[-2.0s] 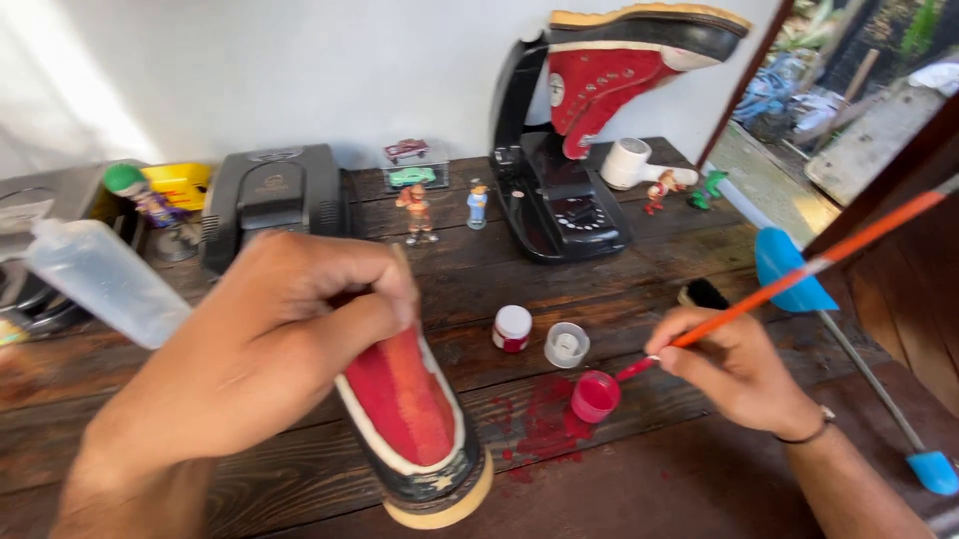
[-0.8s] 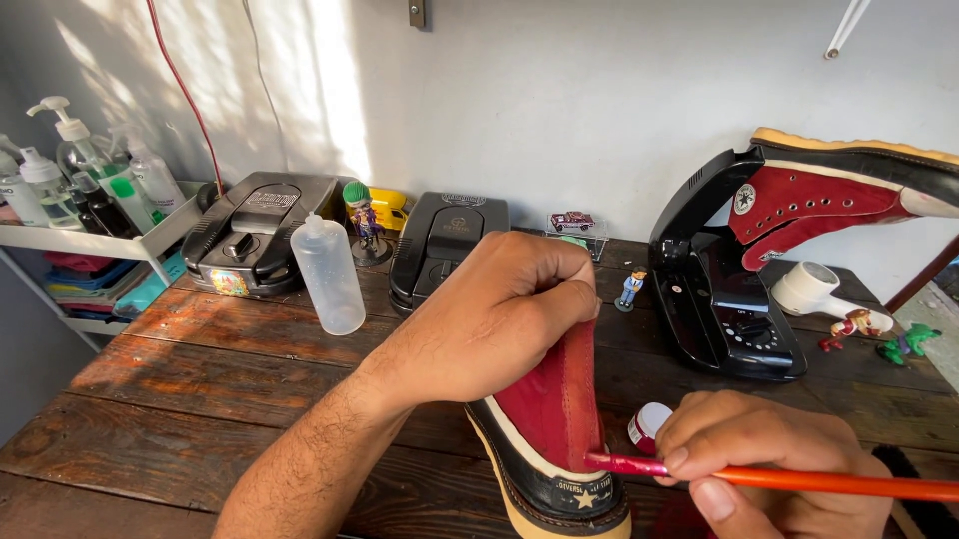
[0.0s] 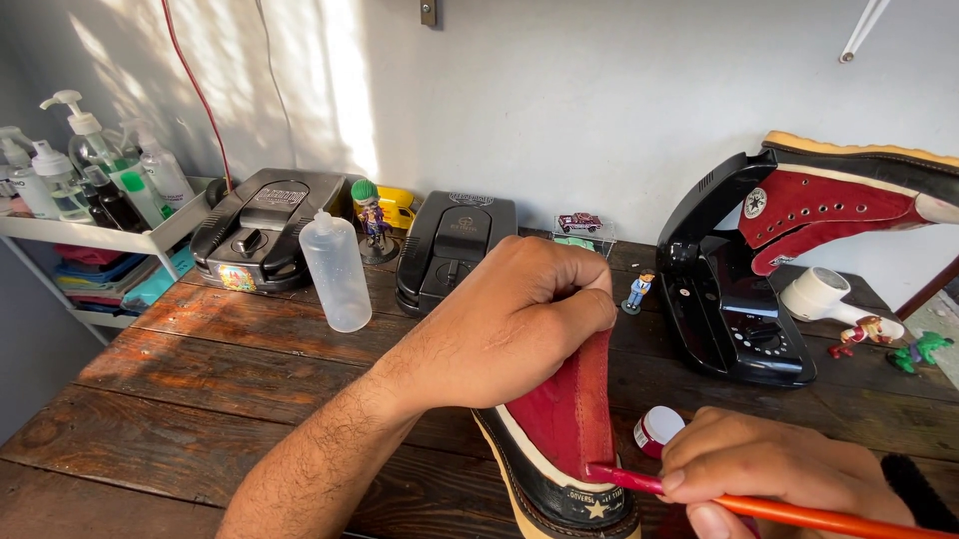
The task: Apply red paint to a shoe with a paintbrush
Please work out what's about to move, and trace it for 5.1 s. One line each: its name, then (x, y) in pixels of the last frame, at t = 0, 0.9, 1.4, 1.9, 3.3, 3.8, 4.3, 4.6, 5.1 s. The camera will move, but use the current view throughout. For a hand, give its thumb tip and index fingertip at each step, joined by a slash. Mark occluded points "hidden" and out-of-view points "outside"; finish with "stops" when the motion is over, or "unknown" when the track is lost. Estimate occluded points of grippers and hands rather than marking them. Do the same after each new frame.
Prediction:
red high-top sneaker: (557, 419) (559, 425) (561, 429) (561, 429) (561, 428) (562, 429) (563, 431) (568, 439) (565, 442)
orange-handled paintbrush: (809, 518) (837, 525) (826, 521) (813, 526) (845, 479) (852, 480) (848, 484) (825, 525) (808, 538)
left hand: (595, 302)/(556, 331) (597, 305)/(558, 339) (600, 311)/(560, 343) (602, 310)/(562, 342) (598, 311)/(560, 343) (602, 312)/(564, 346) (602, 317)/(566, 346) (612, 327)/(569, 353) (611, 328)/(565, 352)
right hand: (682, 490)/(663, 491) (737, 518)/(701, 487) (682, 499)/(666, 485) (666, 496)/(646, 493) (712, 473)/(689, 467) (713, 473)/(687, 469) (705, 468)/(682, 459) (689, 518)/(664, 498) (672, 511)/(642, 497)

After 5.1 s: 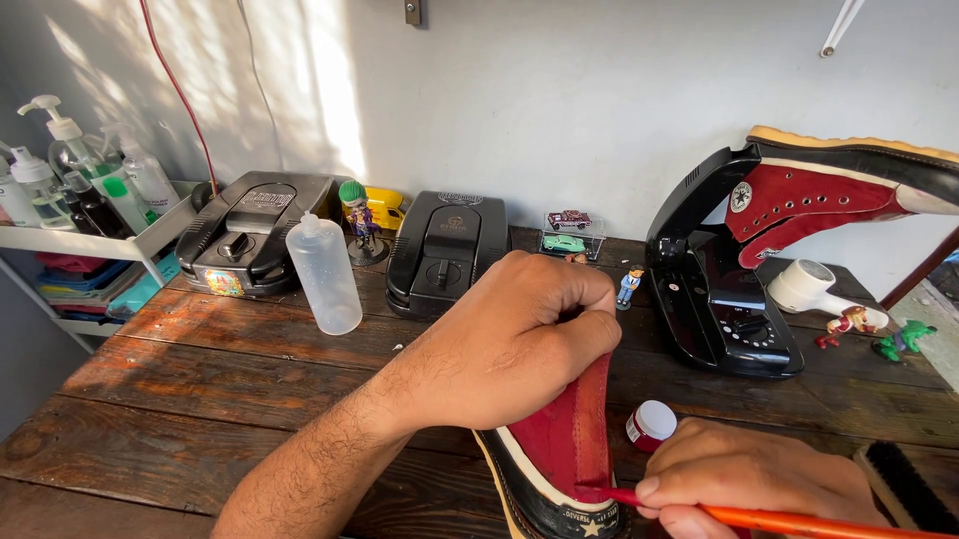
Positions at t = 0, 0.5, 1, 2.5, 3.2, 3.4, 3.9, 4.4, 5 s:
red high-top sneaker: (554, 437) (554, 437) (555, 437) (601, 494) (611, 505) (611, 505) (583, 506) (573, 496) (575, 497)
orange-handled paintbrush: (794, 524) (764, 531) (779, 531) outside outside outside outside outside outside
left hand: (598, 322)/(553, 347) (598, 322)/(553, 347) (598, 322)/(553, 347) outside outside outside outside (622, 535)/(606, 520) (599, 521)/(599, 520)
right hand: (661, 503)/(632, 490) (655, 534)/(634, 501) (672, 531)/(654, 505) outside outside outside outside outside outside

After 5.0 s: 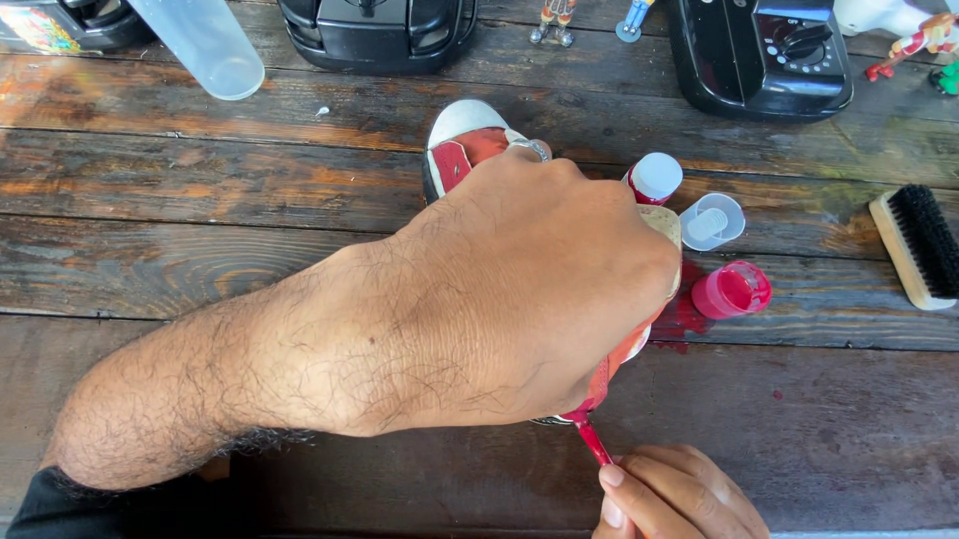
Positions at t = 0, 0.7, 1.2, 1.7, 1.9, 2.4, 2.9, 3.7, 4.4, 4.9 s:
red high-top sneaker: (551, 264) (554, 264) (559, 264) (595, 260) stops
orange-handled paintbrush: (626, 497) (641, 503) (657, 514) outside outside outside (680, 497) (672, 502) (702, 509) outside
left hand: (581, 288)/(582, 287) (575, 296)/(585, 286) (570, 298)/(573, 300) (582, 300)/(598, 293) (583, 302)/(593, 300) (574, 304)/(613, 291) (575, 307)/(605, 323) (587, 313)/(559, 301) (604, 322)/(599, 329) (645, 383)/(582, 379)
right hand: (634, 483)/(605, 466) (635, 480)/(614, 464) (639, 477)/(625, 463) (835, 324)/(817, 316) (799, 311)/(785, 301) (857, 340)/(839, 332) (659, 492)/(671, 475) (643, 498)/(658, 477) (680, 474)/(666, 466) (817, 304)/(797, 297)

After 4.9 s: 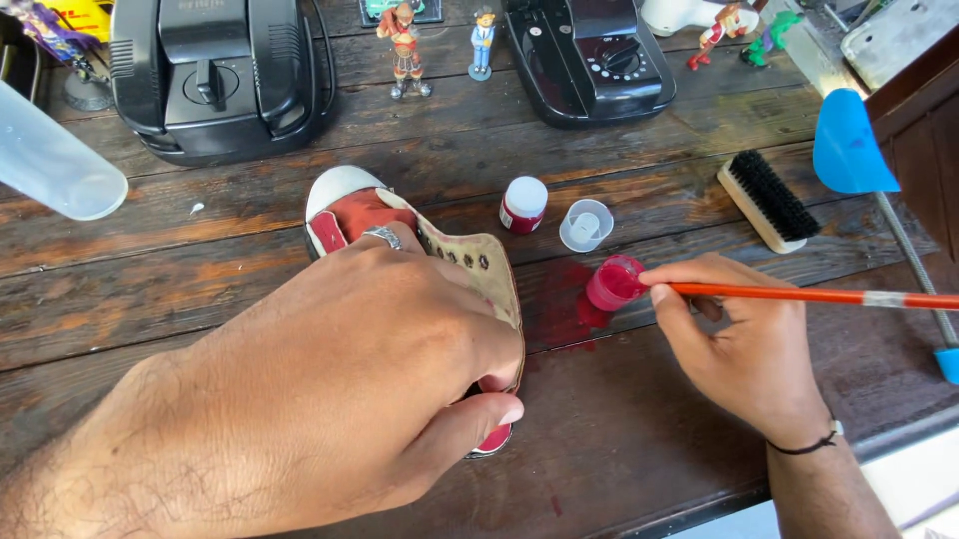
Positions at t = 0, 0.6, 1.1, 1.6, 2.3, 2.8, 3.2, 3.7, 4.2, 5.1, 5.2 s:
red high-top sneaker: (437, 307) (436, 307) (412, 317) (398, 316) (397, 316) (398, 319) (410, 313) (427, 309) stops
orange-handled paintbrush: (817, 296) (824, 337) (571, 496) (555, 494) (575, 494) (556, 496) (561, 492) (564, 488) (807, 295) (652, 484) (616, 485)
left hand: (501, 409)/(446, 421) (505, 412)/(428, 428) (468, 348)/(427, 361) (475, 360)/(401, 378) (476, 386)/(399, 398) (480, 400)/(407, 405) (472, 399)/(408, 412) (484, 400)/(432, 409) (475, 381)/(434, 411) (459, 381)/(448, 400) (464, 383)/(451, 399)
right hand: (661, 284)/(646, 282) (705, 301)/(686, 299) (567, 491)/(554, 481) (553, 486)/(538, 473) (571, 501)/(560, 474) (547, 474)/(534, 471) (554, 476)/(543, 475) (555, 457)/(526, 459) (660, 285)/(644, 281) (608, 464)/(597, 443) (575, 465)/(571, 456)

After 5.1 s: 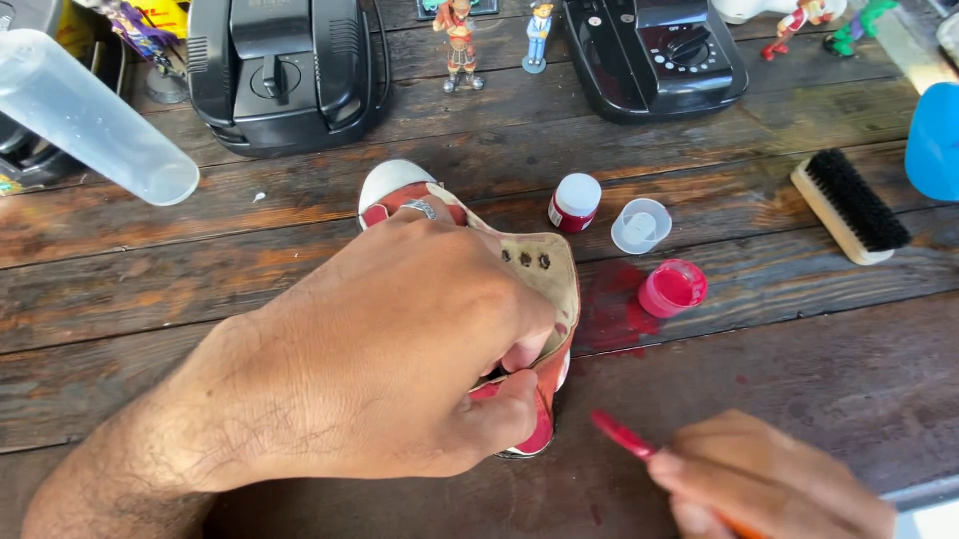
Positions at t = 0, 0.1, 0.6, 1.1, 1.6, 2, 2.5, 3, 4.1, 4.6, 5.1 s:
red high-top sneaker: (485, 304) (486, 304) (476, 305) (473, 309) (464, 309) (465, 309) (470, 308) (477, 306) (439, 319) (439, 317) (450, 317)
orange-handled paintbrush: (712, 506) (671, 503) (645, 504) (626, 505) (619, 508) (609, 505) (896, 327) (918, 342) (596, 489) (611, 493) (612, 492)
left hand: (511, 381)/(497, 399) (516, 383)/(501, 398) (518, 386)/(495, 404) (527, 384)/(449, 395) (522, 381)/(470, 383) (523, 388)/(460, 393) (548, 385)/(451, 407) (526, 405)/(452, 422) (476, 387)/(412, 404) (466, 383)/(400, 400) (473, 394)/(404, 407)
right hand: (662, 478)/(651, 456) (626, 476)/(623, 467) (614, 489)/(599, 468) (594, 472)/(578, 464) (597, 505)/(584, 480) (590, 484)/(577, 470) (736, 295)/(715, 293) (750, 299)/(728, 297) (587, 472)/(572, 459) (602, 483)/(591, 467) (601, 474)/(579, 462)

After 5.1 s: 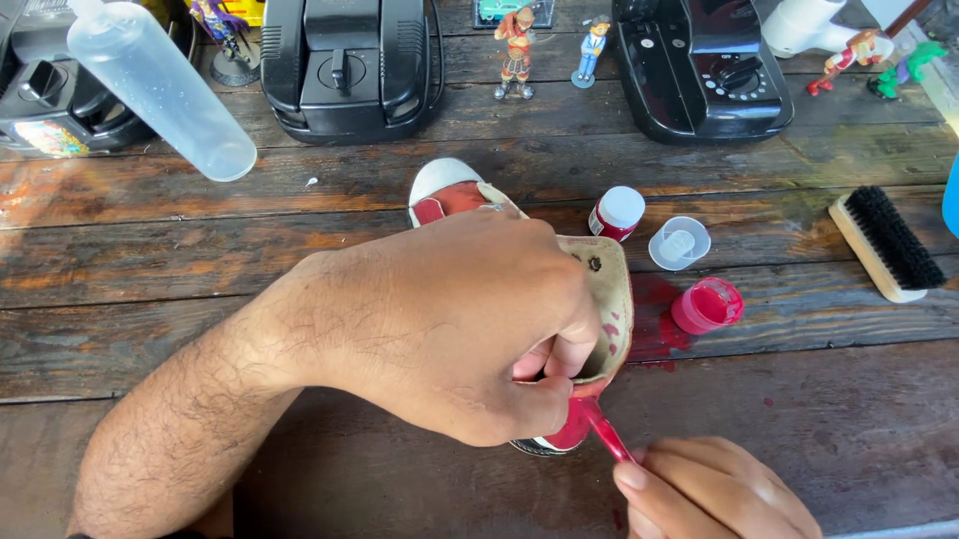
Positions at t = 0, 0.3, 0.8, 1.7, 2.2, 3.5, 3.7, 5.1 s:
red high-top sneaker: (530, 307) (534, 301) (553, 299) (541, 308) (529, 304) (530, 307) (530, 307) (551, 299)
orange-handled paintbrush: (656, 494) (852, 509) (938, 385) (726, 509) (666, 496) (657, 490) (663, 494) outside
left hand: (545, 381)/(483, 386) (596, 414)/(546, 409) (594, 385)/(568, 419) (570, 373)/(568, 397) (569, 367)/(531, 389) (570, 366)/(523, 384) (570, 368)/(519, 383) (571, 359)/(514, 384)
right hand: (645, 476)/(625, 463) (789, 453)/(750, 429) (753, 324)/(736, 314) (680, 487)/(677, 461) (649, 463)/(630, 460) (644, 454)/(620, 448) (657, 463)/(628, 457) (815, 333)/(788, 328)

